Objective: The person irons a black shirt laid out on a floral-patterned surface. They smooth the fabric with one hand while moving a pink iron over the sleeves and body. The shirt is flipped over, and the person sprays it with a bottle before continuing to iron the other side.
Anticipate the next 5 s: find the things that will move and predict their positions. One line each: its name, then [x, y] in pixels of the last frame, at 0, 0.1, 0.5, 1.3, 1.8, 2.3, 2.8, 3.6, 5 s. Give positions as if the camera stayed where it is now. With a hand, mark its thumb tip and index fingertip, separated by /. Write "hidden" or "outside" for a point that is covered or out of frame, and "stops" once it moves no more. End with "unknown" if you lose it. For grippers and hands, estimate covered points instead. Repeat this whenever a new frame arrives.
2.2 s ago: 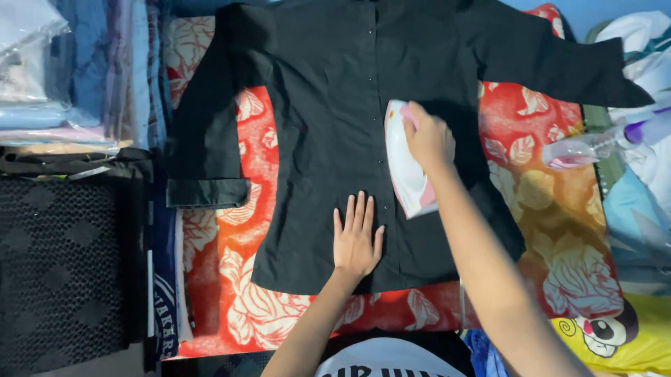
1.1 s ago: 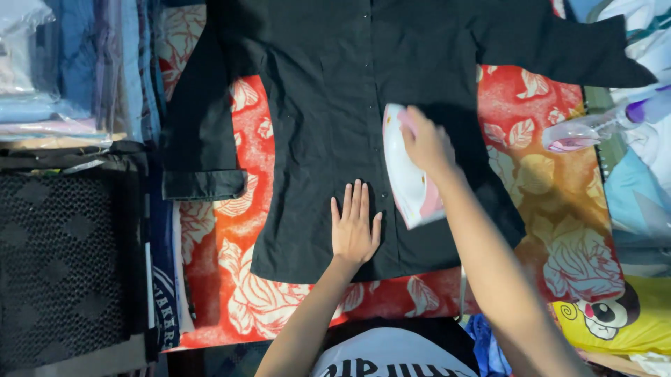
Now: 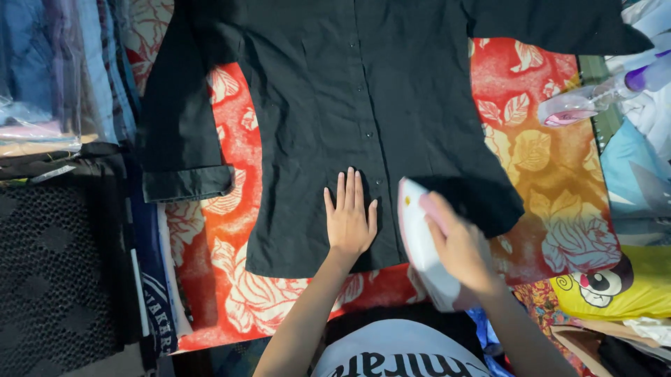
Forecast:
pink and white iron: [435, 245] [436, 236] [427, 202] [392, 88] [395, 93] [415, 175] [437, 219] [390, 81] [495, 231]
right hand: [428, 219]/[429, 194] [427, 217]/[427, 194] [419, 172]/[419, 150] [380, 39]/[384, 23] [383, 50]/[389, 32] [402, 136]/[404, 117] [429, 189]/[432, 165] [378, 33]/[383, 16] [485, 201]/[496, 186]

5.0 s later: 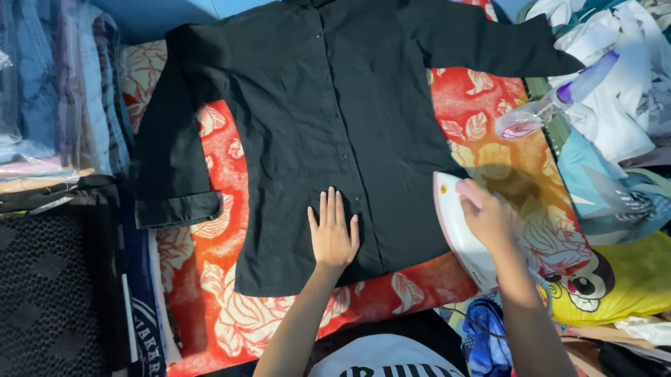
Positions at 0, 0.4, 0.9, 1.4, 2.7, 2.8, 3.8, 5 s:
pink and white iron: [470, 230] [455, 209] [447, 202] [447, 189] [404, 104] [407, 98] [455, 212] [435, 223]
right hand: [457, 203]/[466, 188] [447, 181]/[449, 165] [440, 173]/[437, 155] [438, 162]/[437, 143] [396, 63]/[397, 58] [404, 55]/[410, 48] [447, 175]/[456, 164] [424, 196]/[428, 177]

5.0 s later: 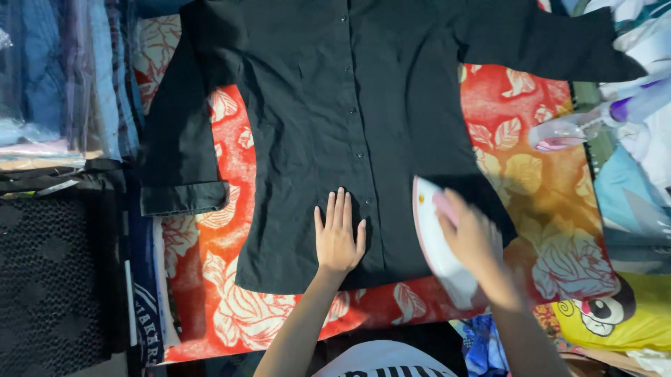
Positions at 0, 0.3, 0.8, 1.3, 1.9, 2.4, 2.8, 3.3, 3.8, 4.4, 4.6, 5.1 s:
pink and white iron: [448, 241] [442, 252] [390, 103] [392, 176] [384, 229] [306, 218] [293, 202] [304, 226] [303, 264] [306, 256] [304, 269] [303, 265]
left hand: [364, 221]/[349, 194] [366, 221]/[349, 194] [364, 221]/[347, 193] [362, 220]/[343, 193] [275, 223]/[254, 207] [270, 195]/[264, 197] [261, 219]/[250, 222] [248, 266]/[237, 270] [249, 278]/[235, 293] [247, 291]/[234, 280] [239, 290]/[226, 277] [225, 286]/[224, 271]
right hand: [440, 212]/[447, 192] [428, 227]/[431, 199] [378, 62]/[382, 50] [376, 143]/[376, 127] [373, 197]/[378, 173] [278, 188]/[293, 175] [267, 179]/[282, 166] [276, 211]/[278, 187] [273, 252]/[264, 231] [272, 243]/[270, 222] [269, 267]/[264, 246] [268, 266]/[268, 236]

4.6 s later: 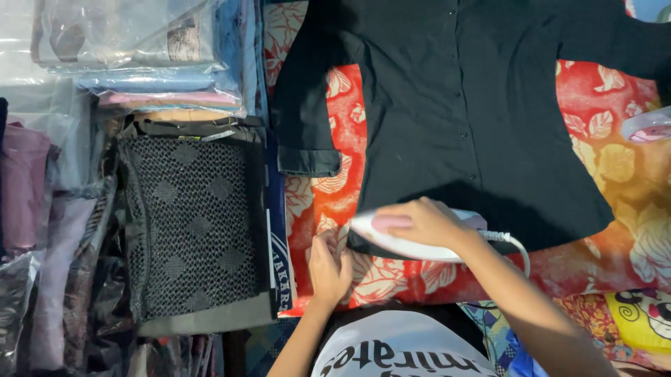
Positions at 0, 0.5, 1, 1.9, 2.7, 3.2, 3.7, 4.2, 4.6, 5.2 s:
pink and white iron: [419, 232] [417, 229] [416, 247] [414, 211] [392, 195] [389, 185] [387, 194] [458, 221] [453, 194] [447, 199]
left hand: [345, 253]/[334, 240] [336, 247]/[333, 233] [338, 245]/[334, 233] [357, 231]/[341, 210] [355, 232]/[348, 238] [350, 236]/[348, 239] [341, 235]/[344, 237] [398, 215]/[398, 195] [408, 221]/[399, 193] [389, 220]/[389, 194]
right hand: [387, 228]/[377, 211] [386, 227]/[380, 202] [390, 255]/[375, 228] [408, 190]/[412, 159] [388, 171]/[393, 143] [386, 154]/[396, 133] [383, 168]/[394, 146] [463, 196]/[474, 174] [457, 164]/[467, 145] [460, 173]/[478, 157]

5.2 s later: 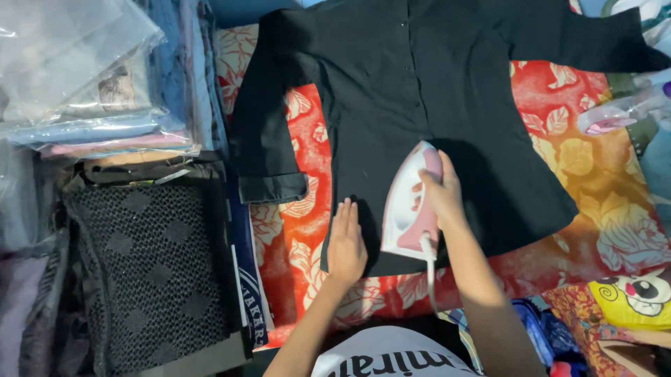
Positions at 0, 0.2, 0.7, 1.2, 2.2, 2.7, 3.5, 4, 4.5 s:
pink and white iron: [413, 202] [404, 222] [407, 218] [409, 213] [401, 175] [406, 153] [514, 252] [492, 162] [589, 200]
left hand: [357, 230]/[355, 205] [348, 235]/[350, 209] [342, 239]/[349, 211] [341, 235]/[343, 211] [339, 238]/[341, 213] [339, 236]/[340, 212] [346, 234]/[342, 211] [417, 212]/[399, 186] [397, 216]/[377, 192]
right hand: [422, 175]/[439, 156] [413, 195]/[435, 176] [417, 188]/[444, 170] [417, 185]/[440, 164] [409, 146]/[427, 126] [400, 111]/[410, 99] [511, 219]/[521, 202] [459, 137]/[459, 118] [569, 176]/[570, 155]

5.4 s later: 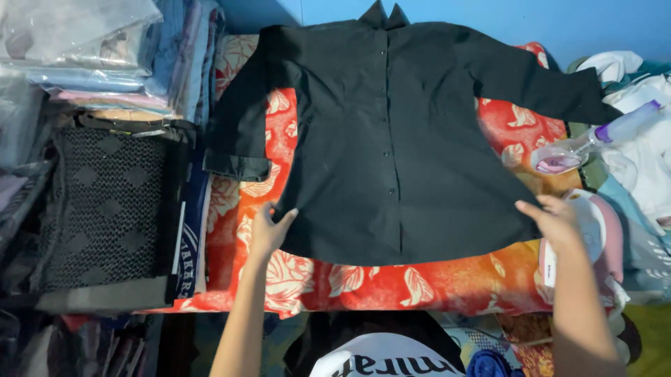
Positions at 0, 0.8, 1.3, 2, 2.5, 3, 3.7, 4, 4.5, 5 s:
pink and white iron: [582, 239] [582, 239] [581, 261] [330, 246] [298, 223] [302, 236] [308, 256] [301, 218] [299, 207] [306, 219]
black button-up shirt: [385, 132] [380, 219] stops
left hand: [293, 211]/[282, 211] [266, 347]/[261, 342] [358, 293]/[341, 258] [305, 278]/[282, 258] [304, 246]/[307, 251] [297, 294]/[292, 290] [294, 293]/[291, 289] [296, 294]/[292, 289] [295, 294]/[292, 290] [294, 296]/[288, 297]
right hand: [519, 205]/[536, 197] [522, 349]/[524, 345] [601, 256]/[610, 265] [342, 251]/[337, 218] [317, 216]/[315, 191] [312, 235]/[310, 214] [323, 251]/[315, 224] [308, 204]/[303, 177] [307, 195]/[306, 167] [305, 205]/[304, 180]

